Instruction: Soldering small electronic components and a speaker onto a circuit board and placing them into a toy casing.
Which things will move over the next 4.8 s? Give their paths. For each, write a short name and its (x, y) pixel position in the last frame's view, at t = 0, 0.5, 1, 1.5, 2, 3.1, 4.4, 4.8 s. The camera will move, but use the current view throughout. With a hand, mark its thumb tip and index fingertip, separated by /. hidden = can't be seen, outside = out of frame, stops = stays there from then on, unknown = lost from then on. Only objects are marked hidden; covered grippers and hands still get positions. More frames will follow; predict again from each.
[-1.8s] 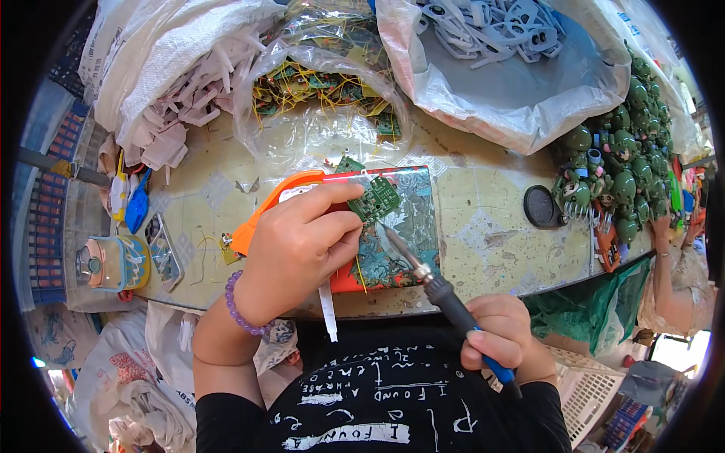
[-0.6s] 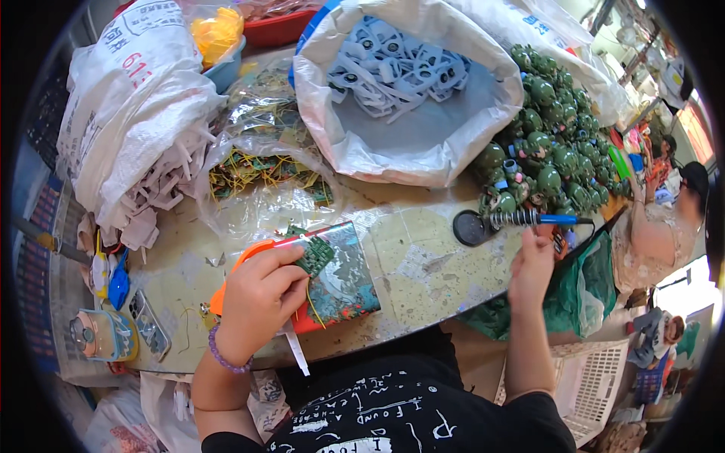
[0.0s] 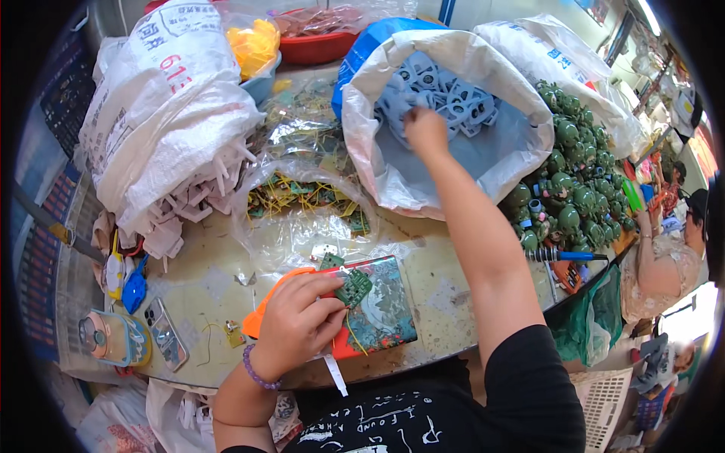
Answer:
green circuit board with yellow wires: (353, 288) (352, 286) (351, 282) (321, 267) (316, 266) (293, 287) hidden hidden
white toy front casing with speaker: hidden (431, 148) (425, 253) (381, 301) (355, 315) (355, 315) (355, 315) (351, 323)
left hand: (339, 312)/(334, 306) (333, 300)/(330, 284) (333, 282)/(327, 279) (306, 267)/(309, 269) (303, 263)/(307, 267) (318, 277)/(320, 255) (312, 278)/(313, 267) (309, 271)/(308, 265)
right hand: (403, 116)/(408, 114) (505, 172)/(496, 164) (502, 278)/(495, 261) (405, 224)/(395, 227) (334, 337)/(298, 328) (331, 268)/(321, 228) (329, 268)/(323, 256) (334, 323)/(335, 296)

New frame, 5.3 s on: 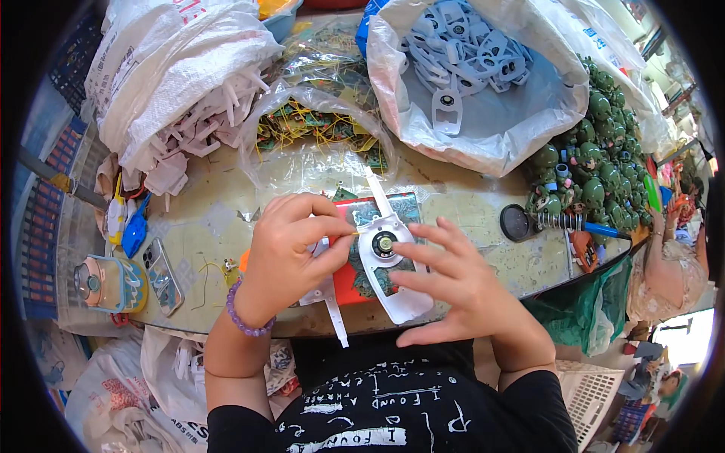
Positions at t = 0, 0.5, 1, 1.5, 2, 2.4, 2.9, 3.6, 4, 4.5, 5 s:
blue-handled soldering iron: (582, 226) (582, 226) (578, 218) (568, 298) (449, 316) (444, 319) (437, 321) (471, 330) (493, 312) (460, 311) (476, 301)
left hand: (343, 242)/(348, 230) (359, 250)/(359, 246) (352, 248)/(353, 240) (360, 250)/(358, 248) (360, 249)/(356, 250) unknown
right hand: (402, 324)/(397, 278) (496, 285)/(499, 274) (593, 212)/(589, 209) (613, 334)/(602, 320) (458, 380)/(476, 346) (454, 373)/(471, 342) (447, 369)/(456, 351) (485, 375)/(495, 360) (516, 365)/(519, 337) (482, 365)/(493, 343) (494, 362)/(511, 338)

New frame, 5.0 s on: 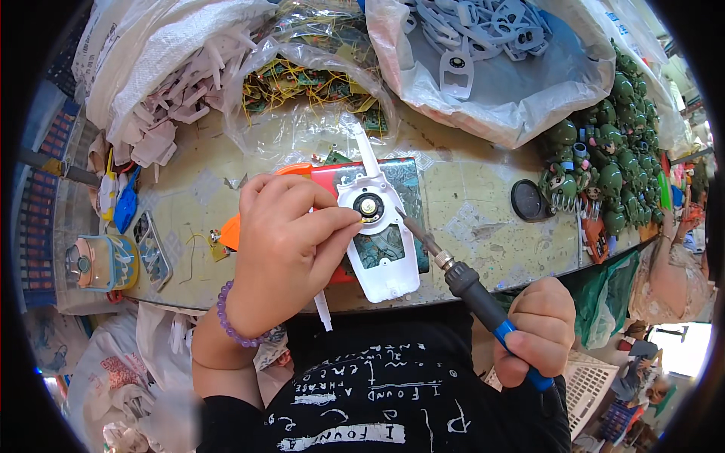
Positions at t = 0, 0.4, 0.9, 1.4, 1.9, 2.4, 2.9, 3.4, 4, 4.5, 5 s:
blue-handled soldering iron: (476, 297) (467, 294) (464, 287) (434, 297) (430, 298) (434, 296) (439, 297) (480, 292) (477, 291) (454, 291) (451, 291)
left hand: (343, 231)/(344, 221) (343, 235)/(340, 226) (343, 236)/(343, 220) (342, 230)/(338, 225) (347, 227)/(338, 225) (344, 227)/(340, 220) (343, 229)/(339, 221) (334, 264)/(318, 252) (337, 245)/(338, 234) (349, 238)/(342, 238) (349, 235)/(344, 236)
right hand: (490, 364)/(512, 340) (483, 363)/(502, 339) (481, 356)/(498, 334) (460, 363)/(477, 347) (452, 360)/(465, 345) (459, 364)/(474, 346) (465, 367)/(481, 349) (517, 375)/(520, 333) (519, 375)/(521, 331) (481, 358)/(496, 341) (472, 355)/(486, 337)

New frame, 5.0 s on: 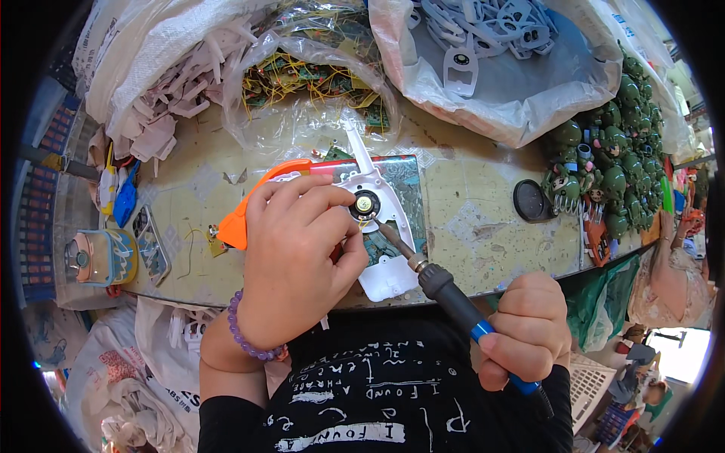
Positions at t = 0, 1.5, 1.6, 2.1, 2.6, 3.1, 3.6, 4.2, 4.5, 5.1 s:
blue-handled soldering iron: (449, 296) (608, 258) (647, 250) (597, 209) (602, 215) stops
white toy back casing with battery box: (285, 180) (285, 180) (285, 180) (285, 180) (285, 180) (290, 222) (279, 233) (216, 255) (169, 335) hidden
white toy front casing with speaker: (375, 229) (375, 228) (375, 228) (375, 228) (375, 228) (351, 190) (314, 225) (225, 263) (172, 335) hidden
left hand: (347, 233)/(342, 235) (347, 231)/(345, 229) (344, 229)/(341, 227) (341, 223)/(338, 220) (343, 229)/(336, 223) (294, 272)/(274, 263) (281, 279)/(273, 272) (266, 313)/(292, 326) (184, 331)/(201, 330) (232, 164)/(235, 152)
right hand: (469, 359)/(484, 341) (636, 315)/(628, 291) (669, 293)/(658, 283) (619, 198)/(612, 205) (402, 157)/(407, 144) (279, 125)/(307, 115) (339, 317)/(317, 314) (353, 372)/(346, 323) (378, 353)/(372, 315) (403, 325)/(398, 305)

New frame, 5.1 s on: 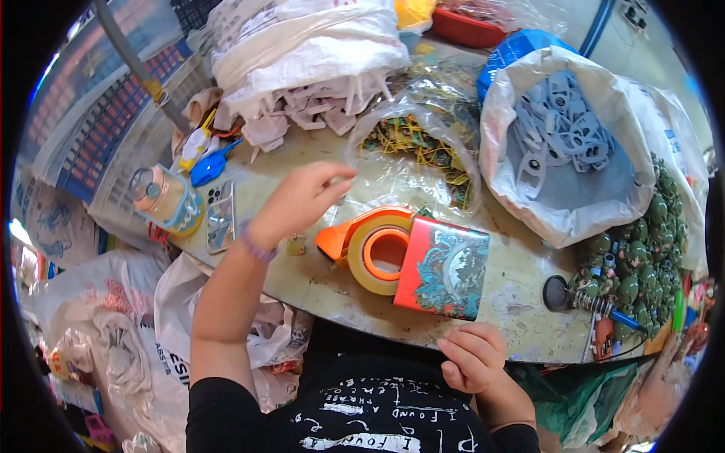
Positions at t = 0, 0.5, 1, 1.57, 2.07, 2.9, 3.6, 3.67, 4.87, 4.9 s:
white toy back casing with battery box: hidden hidden (296, 136) (365, 258) (391, 256) stops
green circuit board with yellow wires: hidden hidden hidden hidden hidden hidden (387, 148) (402, 167) (438, 256) (437, 256)
left hand: (342, 190)/(344, 180) (323, 119)/(321, 108) (280, 155)/(277, 142) (355, 211)/(366, 203) (395, 158)/(397, 146) (373, 130)/(374, 128) (372, 159)/(372, 152) (377, 179)/(381, 172) (404, 214)/(400, 207) (407, 217)/(404, 211)
right hand: (438, 361)/(442, 343) (472, 353)/(474, 340) (471, 341)/(469, 330) (452, 347)/(456, 333) (465, 352)/(464, 342) (461, 347)/(466, 337) (469, 338)/(473, 327) (478, 337)/(481, 324) (449, 251)/(443, 238) (449, 250)/(443, 238)

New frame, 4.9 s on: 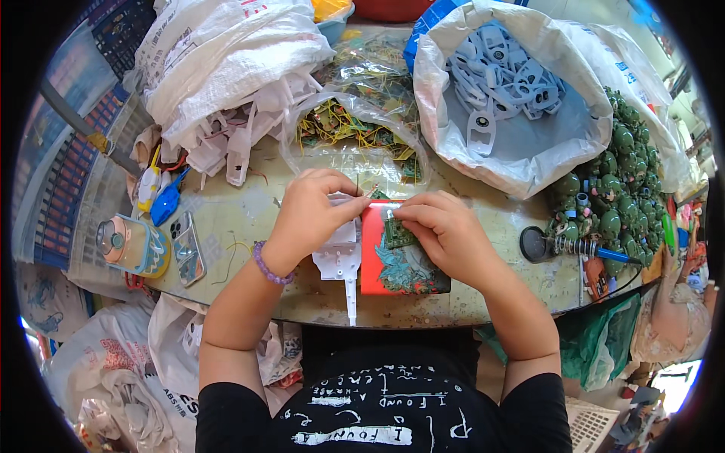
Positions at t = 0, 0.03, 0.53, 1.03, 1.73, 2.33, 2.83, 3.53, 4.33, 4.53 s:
white toy back casing with battery box: (338, 247) (338, 247) (338, 247) (338, 247) (338, 247) (338, 247) (348, 261) (352, 280) stops
green circuit board with yellow wires: (399, 232) (398, 232) (397, 219) (398, 218) (398, 216) (399, 217) (396, 213) (400, 221) stops
left hand: (356, 198)/(352, 192) (360, 200)/(357, 195) (371, 229)/(372, 220) (370, 233)/(373, 226) (369, 239)/(375, 231) (370, 241)/(376, 234) (369, 242)/(374, 234) (371, 242)/(372, 235) (376, 245)/(378, 239) (379, 246)/(379, 240)
right hand: (410, 224)/(400, 213) (409, 224)/(399, 212) (407, 214)/(403, 201) (406, 218)/(404, 206) (401, 241)/(401, 231) (403, 245)/(403, 225) (394, 238)/(393, 227) (408, 233)/(404, 204) (613, 257)/(614, 260) (622, 246)/(619, 251)

